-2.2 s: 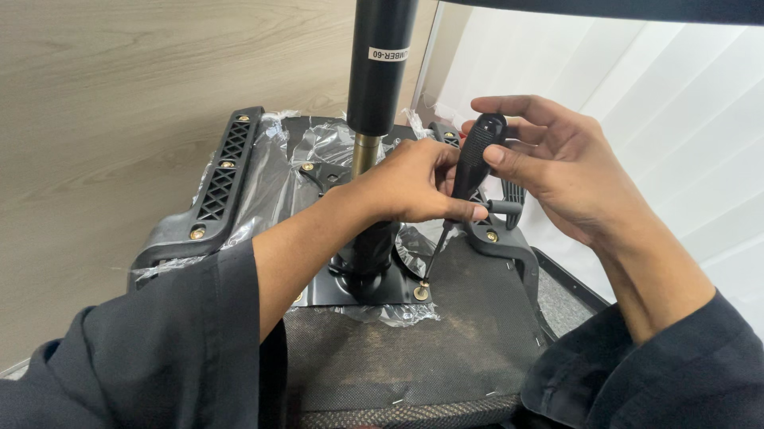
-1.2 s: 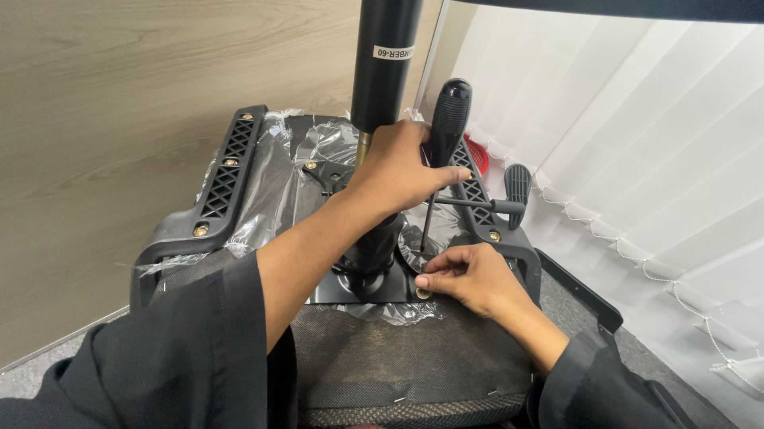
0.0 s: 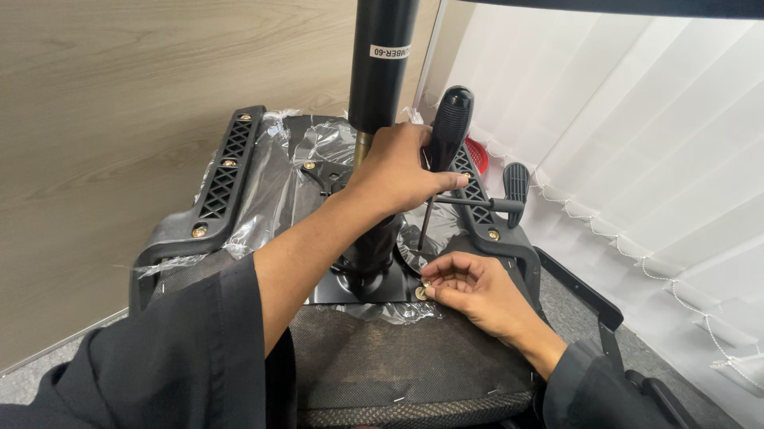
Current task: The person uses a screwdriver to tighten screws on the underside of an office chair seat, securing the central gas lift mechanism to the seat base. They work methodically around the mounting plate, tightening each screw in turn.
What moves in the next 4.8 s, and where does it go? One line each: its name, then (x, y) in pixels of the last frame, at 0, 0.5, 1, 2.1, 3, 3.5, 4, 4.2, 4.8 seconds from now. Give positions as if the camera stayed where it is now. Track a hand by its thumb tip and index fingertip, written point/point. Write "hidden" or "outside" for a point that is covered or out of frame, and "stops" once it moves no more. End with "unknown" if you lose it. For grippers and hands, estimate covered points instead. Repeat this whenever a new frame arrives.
black-handled screwdriver: (439, 164) (439, 165) (440, 164) (432, 137) (426, 264) (365, 296) (369, 299) (377, 294) (385, 282)
brass screw: (427, 287) (429, 281) (424, 277) (421, 284) (416, 289) (413, 291) (415, 288) (412, 291) (402, 300)
small brass washer: (420, 293) (420, 293) (420, 293) (420, 293) hidden hidden (415, 294) (413, 296) (408, 302)
left hand: (465, 183)/(436, 166) (464, 184)/(436, 167) (464, 183)/(436, 167) (461, 109)/(459, 132) (440, 279)/(422, 266) (375, 304)/(359, 288) (388, 304)/(359, 279) (388, 300)/(371, 288) (396, 306)/(393, 305)
right hand: (430, 290)/(423, 274) (439, 275)/(430, 262) (431, 283)/(423, 270) (424, 296)/(421, 280) (437, 297)/(434, 282) (418, 298)/(420, 286) (424, 291)/(422, 286) (424, 291)/(423, 287) (414, 298)/(408, 304)

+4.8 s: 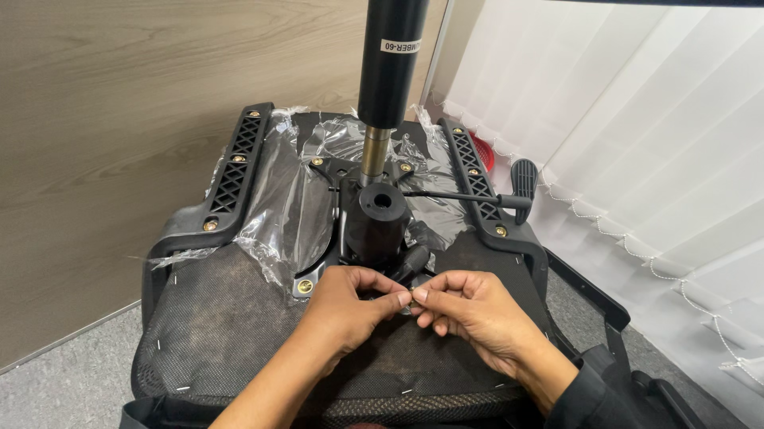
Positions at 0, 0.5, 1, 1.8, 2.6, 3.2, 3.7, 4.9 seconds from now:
black-handled screwdriver: (394, 275) (395, 275) (396, 275) (395, 278) (394, 278) (386, 287) (384, 289) (374, 297)
brass screw: (412, 292) (413, 300) (414, 300) (413, 295) (436, 259) (454, 231) (388, 200) hidden
right hand: (423, 292)/(416, 297) (423, 300)/(415, 301) (425, 296)/(415, 296) (423, 295)/(416, 285) (418, 303)/(414, 297) (469, 234)/(460, 227) (399, 199)/(395, 195) (414, 229)/(414, 217)

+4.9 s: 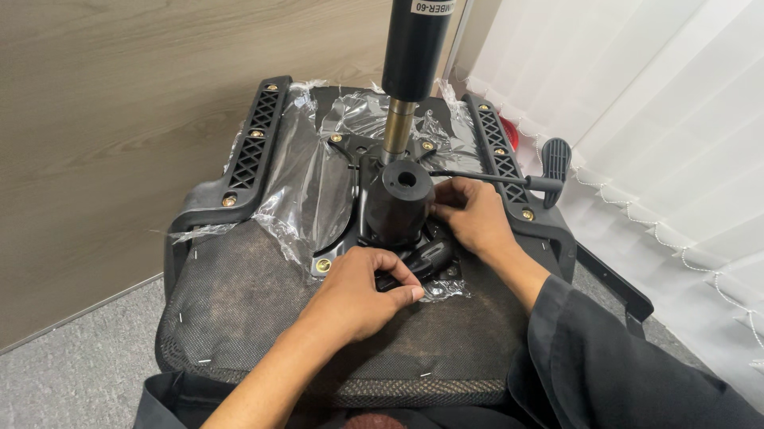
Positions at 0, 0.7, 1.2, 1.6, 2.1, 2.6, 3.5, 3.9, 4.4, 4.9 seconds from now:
black-handled screwdriver: (392, 278) (390, 284) (395, 277) (395, 275) (395, 220) (361, 202) (335, 196) (329, 194) (315, 189) (315, 189)
left hand: (417, 294)/(410, 289) (404, 302)/(402, 293) (406, 293)/(395, 283) (416, 294)/(418, 250) (291, 235)/(299, 222) (303, 279)/(297, 274) (295, 267)/(290, 256) (316, 256)/(320, 230) (324, 256)/(329, 247) (327, 255)/(326, 244)
right hand: (433, 209)/(433, 198) (469, 214)/(463, 201) (499, 254)/(465, 247) (458, 271)/(469, 229) (440, 203)/(459, 153) (381, 183)/(388, 121) (343, 169)/(325, 94) (335, 171)/(313, 97) (302, 170)/(288, 101) (316, 170)/(274, 83)

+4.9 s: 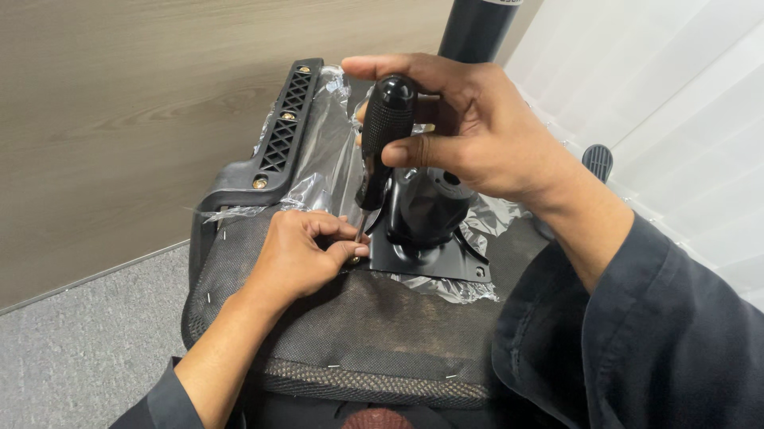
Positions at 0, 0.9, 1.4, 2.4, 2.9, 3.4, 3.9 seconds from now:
black-handled screwdriver: (374, 181) (373, 176) (364, 175) (369, 169) stops
left hand: (359, 246)/(358, 235) (350, 226)/(360, 212) (354, 225)/(360, 214) (338, 240)/(351, 229) (336, 238)/(352, 225) (339, 238)/(351, 229) (338, 241)/(351, 234)
right hand: (378, 162)/(347, 67) (376, 115)/(388, 72) (372, 119)/(342, 59) (369, 110)/(397, 57) (358, 114)/(378, 64) (366, 97)/(374, 60) (384, 99)/(375, 57)

